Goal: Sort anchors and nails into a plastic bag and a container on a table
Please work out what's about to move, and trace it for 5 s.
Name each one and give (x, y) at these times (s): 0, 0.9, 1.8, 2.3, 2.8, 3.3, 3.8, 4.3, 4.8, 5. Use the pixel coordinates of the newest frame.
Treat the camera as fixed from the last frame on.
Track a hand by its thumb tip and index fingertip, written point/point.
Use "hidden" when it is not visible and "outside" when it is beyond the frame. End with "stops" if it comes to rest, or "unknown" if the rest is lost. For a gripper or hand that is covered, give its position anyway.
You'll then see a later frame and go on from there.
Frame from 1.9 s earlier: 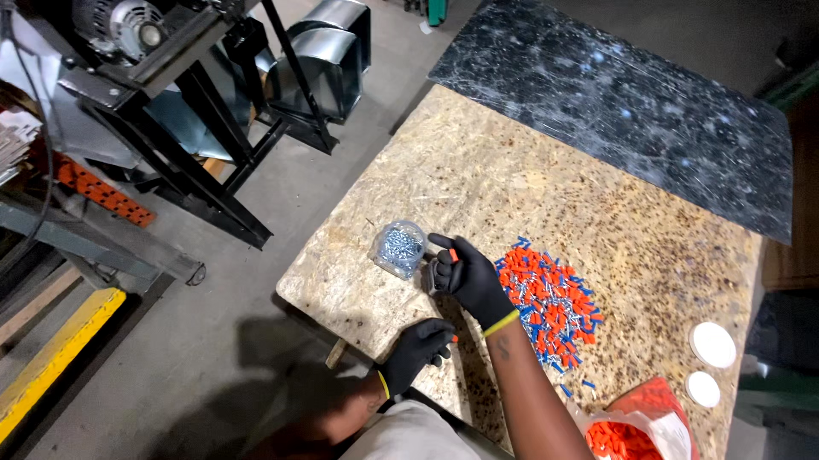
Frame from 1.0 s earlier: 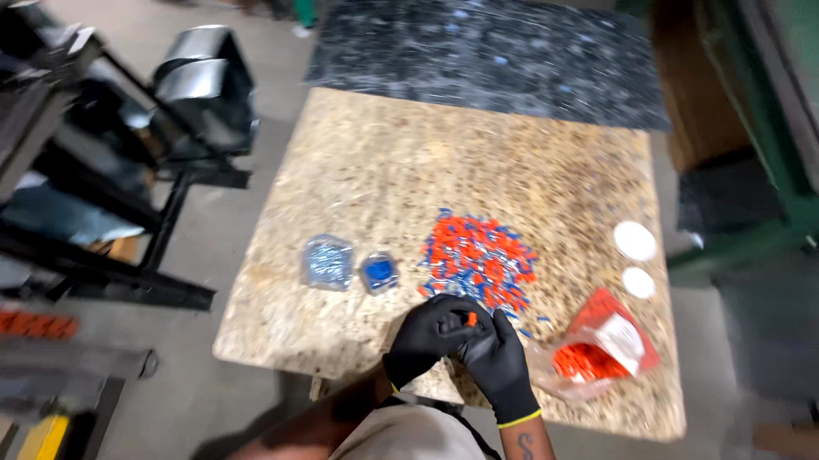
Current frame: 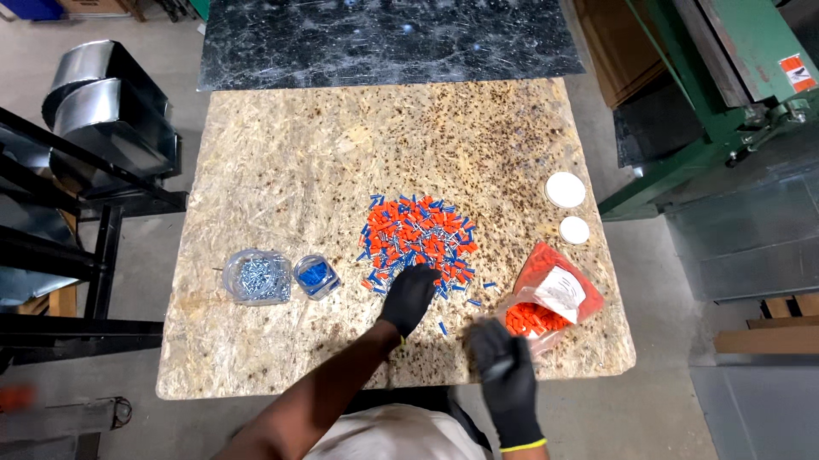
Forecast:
handful of orange anchors: hidden (455, 327) (455, 328) (453, 325) (485, 345) hidden hidden hidden hidden hidden
left hand: (433, 285)/(442, 273) (435, 271)/(440, 270) (438, 256)/(443, 246) (439, 259)/(444, 254) (426, 295)/(432, 287) (440, 330)/(448, 321) (434, 322)/(434, 328) (424, 304)/(429, 299) (429, 299)/(440, 289) (432, 295)/(432, 295)
right hand: (526, 337)/(499, 321) (473, 312)/(452, 299) (475, 313)/(455, 301) (473, 311)/(453, 297) (504, 333)/(484, 317) (574, 340)/(545, 326) (464, 334)/(447, 328) (466, 321)/(443, 315) stops

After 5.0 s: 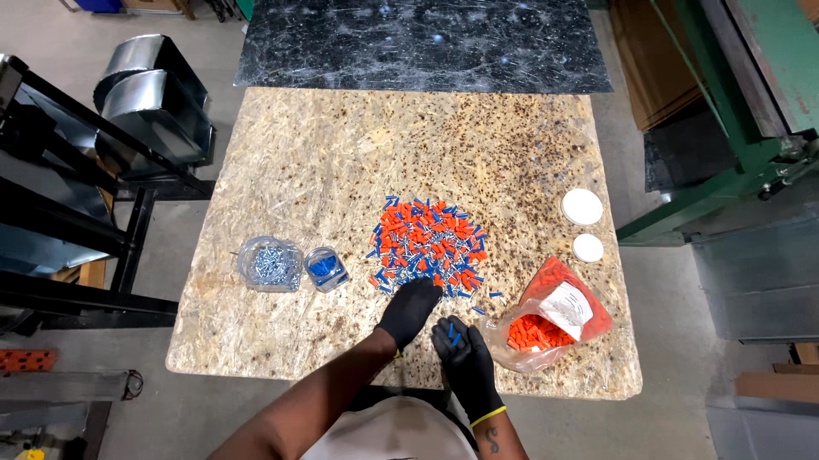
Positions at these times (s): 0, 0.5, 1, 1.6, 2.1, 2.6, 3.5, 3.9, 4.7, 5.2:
handful of blue anchors: (454, 335) (451, 334) (456, 339) (453, 335) (453, 331) (448, 323) (366, 269) (330, 264) hidden hidden
left hand: (438, 299)/(438, 299) (426, 315)/(430, 309) (428, 310)/(429, 323) (426, 279)/(428, 269) (417, 287)/(423, 276) (413, 274)/(416, 268) (343, 307)/(353, 303) (335, 316)/(347, 316) (390, 305)/(386, 288) (407, 302)/(401, 286)
right hand: (473, 328)/(451, 317) (445, 337)/(447, 320) (471, 333)/(454, 324) (462, 330)/(449, 317) (467, 322)/(447, 314) (462, 315)/(444, 307) (384, 253)/(363, 253) (352, 236)/(338, 246) (432, 308)/(425, 308) (428, 309)/(418, 304)

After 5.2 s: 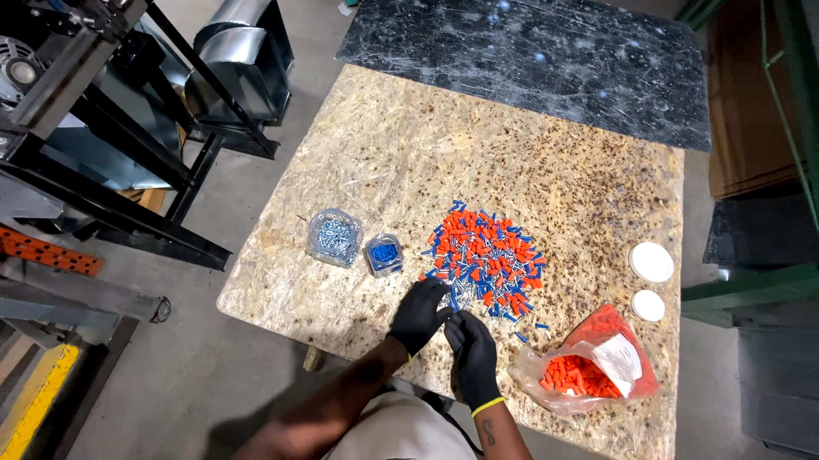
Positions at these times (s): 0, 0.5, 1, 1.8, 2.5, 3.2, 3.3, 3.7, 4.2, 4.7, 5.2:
handful of silver nails: hidden hidden (436, 309) hidden hidden (451, 329) (456, 332) (463, 338) (456, 335) (450, 329) (421, 319)
left hand: (451, 309)/(449, 292) (435, 311)/(444, 302) (426, 313)/(439, 303) (425, 310)/(428, 305) (421, 305)/(419, 306) (421, 295)/(429, 291) (423, 313)/(422, 294) (418, 313)/(424, 317) (415, 308)/(426, 303) (415, 310)/(417, 315) (413, 311)/(418, 306)
right hand: (469, 321)/(460, 313) (472, 325)/(463, 316) (456, 320)/(446, 309) (452, 329)/(440, 320) (457, 326)/(444, 316) (464, 318)/(444, 306) (468, 320)/(450, 308) (481, 326)/(458, 314) (470, 321)/(449, 312) (463, 316)/(443, 308) (431, 302)/(411, 295)

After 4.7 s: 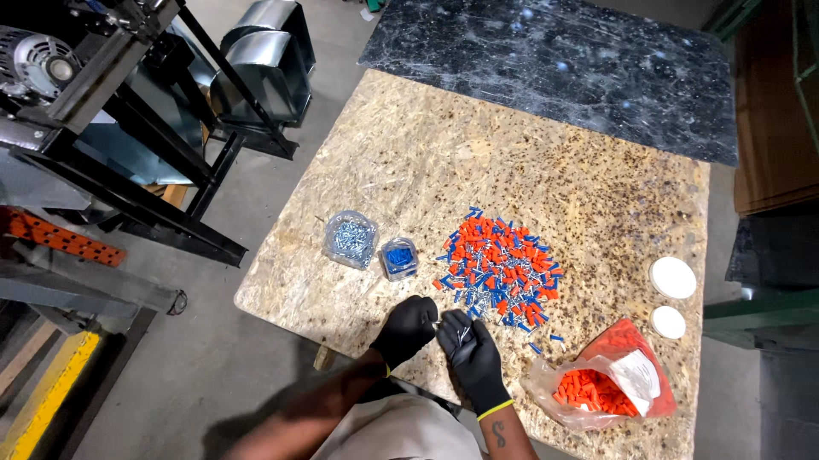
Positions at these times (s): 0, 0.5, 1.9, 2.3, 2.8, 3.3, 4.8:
handful of silver nails: (462, 335) (433, 323) hidden hidden hidden hidden hidden
left hand: (428, 314)/(430, 319) (427, 315)/(433, 310) (400, 288)/(407, 284) (453, 312)/(462, 297) (471, 304)/(479, 298) (449, 286)/(453, 287) (461, 298)/(453, 293)
right hand: (476, 323)/(456, 313) (444, 307)/(424, 299) (448, 297)/(440, 293) (483, 322)/(487, 309) (473, 315)/(477, 317) (469, 317)/(475, 324) (465, 315)/(470, 323)

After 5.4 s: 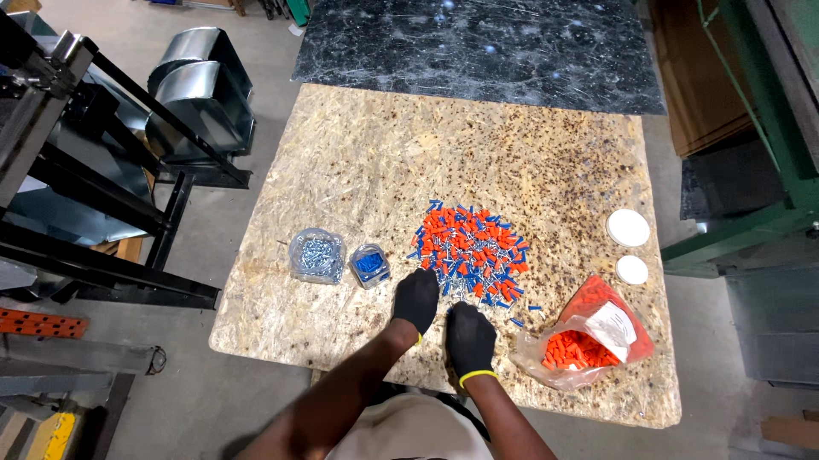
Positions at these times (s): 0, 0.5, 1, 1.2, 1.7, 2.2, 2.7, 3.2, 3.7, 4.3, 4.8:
handful of blue anchors: hidden hidden hidden (438, 301) (377, 256) (390, 256) hidden hidden hidden hidden hidden
handful of orange anchors: hidden hidden hidden hidden hidden hidden hidden hidden hidden (434, 282) (468, 310)
left hand: (431, 285)/(433, 286) (429, 292)/(429, 293) (436, 302)/(432, 307) (429, 308)/(428, 310) (376, 260)/(364, 260) (360, 238)/(365, 245) (359, 233)/(364, 236) (414, 294)/(423, 276) (412, 286)/(418, 271) (427, 282)/(427, 273) (431, 276)/(438, 267)
right hand: (459, 316)/(456, 323) (456, 319)/(466, 332) (454, 304)/(456, 315) (444, 298)/(460, 314) (382, 253)/(384, 260) (386, 227)/(378, 243) (391, 209)/(378, 235) (460, 303)/(454, 302) (442, 300)/(445, 297) (450, 286)/(443, 286) (486, 299)/(466, 292)

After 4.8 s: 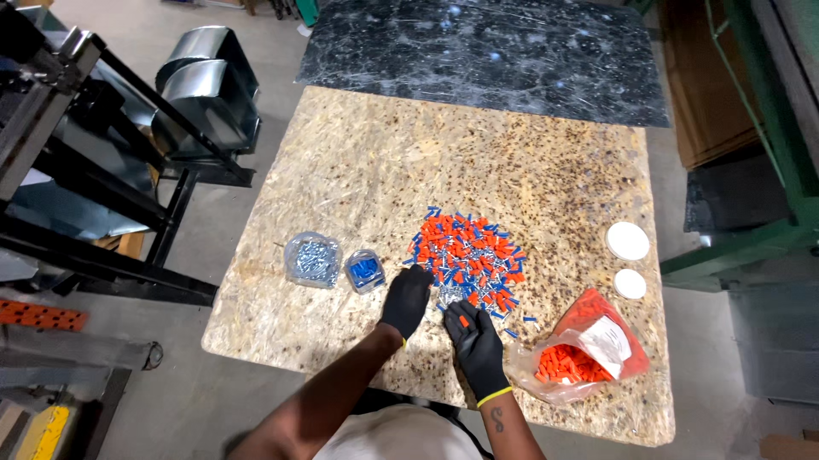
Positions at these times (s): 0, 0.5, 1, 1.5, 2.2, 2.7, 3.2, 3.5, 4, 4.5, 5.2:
handful of orange anchors: (463, 321) (470, 326) (486, 345) (486, 345) (499, 357) (567, 366) hidden hidden hidden hidden hidden
handful of blue anchors: hidden hidden hidden hidden hidden hidden hidden hidden hidden (493, 354) (501, 369)
left hand: (427, 287)/(434, 277) (474, 314)/(475, 314) (477, 305)/(483, 289) (470, 300)/(485, 293) (488, 317)/(495, 303) (480, 325)/(488, 306) (483, 311)/(474, 317) (483, 305)/(472, 314) (486, 309)/(485, 310) (512, 326)/(513, 327) (500, 327)/(508, 319)
right hand: (482, 311)/(462, 302) (485, 317)/(470, 308) (506, 342)/(486, 328) (504, 339)/(483, 326) (517, 360)/(500, 340) (598, 379)/(587, 363) (542, 377)/(531, 357) (504, 363)/(496, 346) (499, 347)/(486, 336) (476, 352)/(489, 335) (516, 365)/(499, 349)

